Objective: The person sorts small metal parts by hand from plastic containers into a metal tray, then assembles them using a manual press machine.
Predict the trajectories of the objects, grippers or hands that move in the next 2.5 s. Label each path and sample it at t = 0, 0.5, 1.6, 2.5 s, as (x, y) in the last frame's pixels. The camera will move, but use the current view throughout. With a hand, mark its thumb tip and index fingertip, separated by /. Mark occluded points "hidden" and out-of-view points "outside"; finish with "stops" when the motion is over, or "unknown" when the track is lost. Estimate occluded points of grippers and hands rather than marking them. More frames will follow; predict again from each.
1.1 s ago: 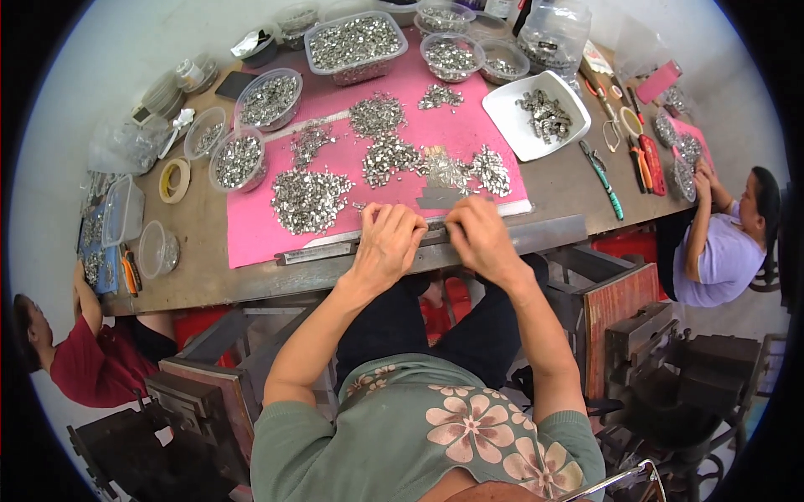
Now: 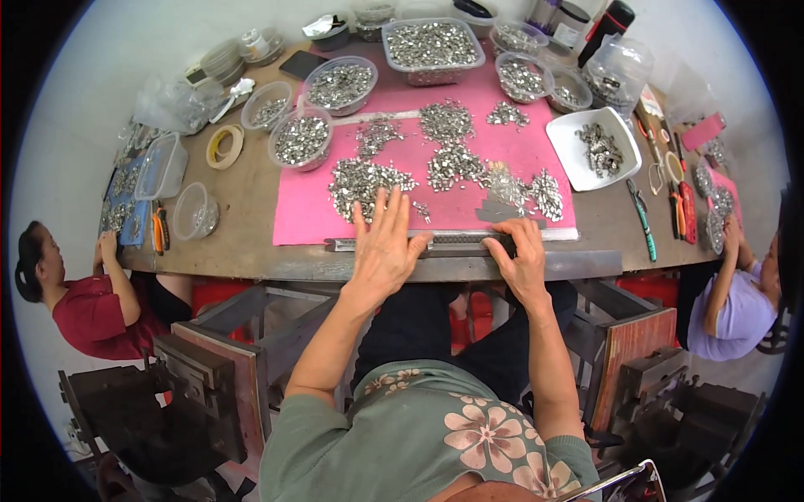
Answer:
small silver metal part: hidden (420, 217) (422, 219) (408, 205)
left hand: (425, 232)/(401, 193) (424, 226)/(421, 210) (418, 223)/(417, 219) (410, 209)/(410, 203)
right hand: (488, 240)/(498, 228) (487, 224)/(489, 219) (429, 196)/(432, 192) (451, 230)/(448, 224)

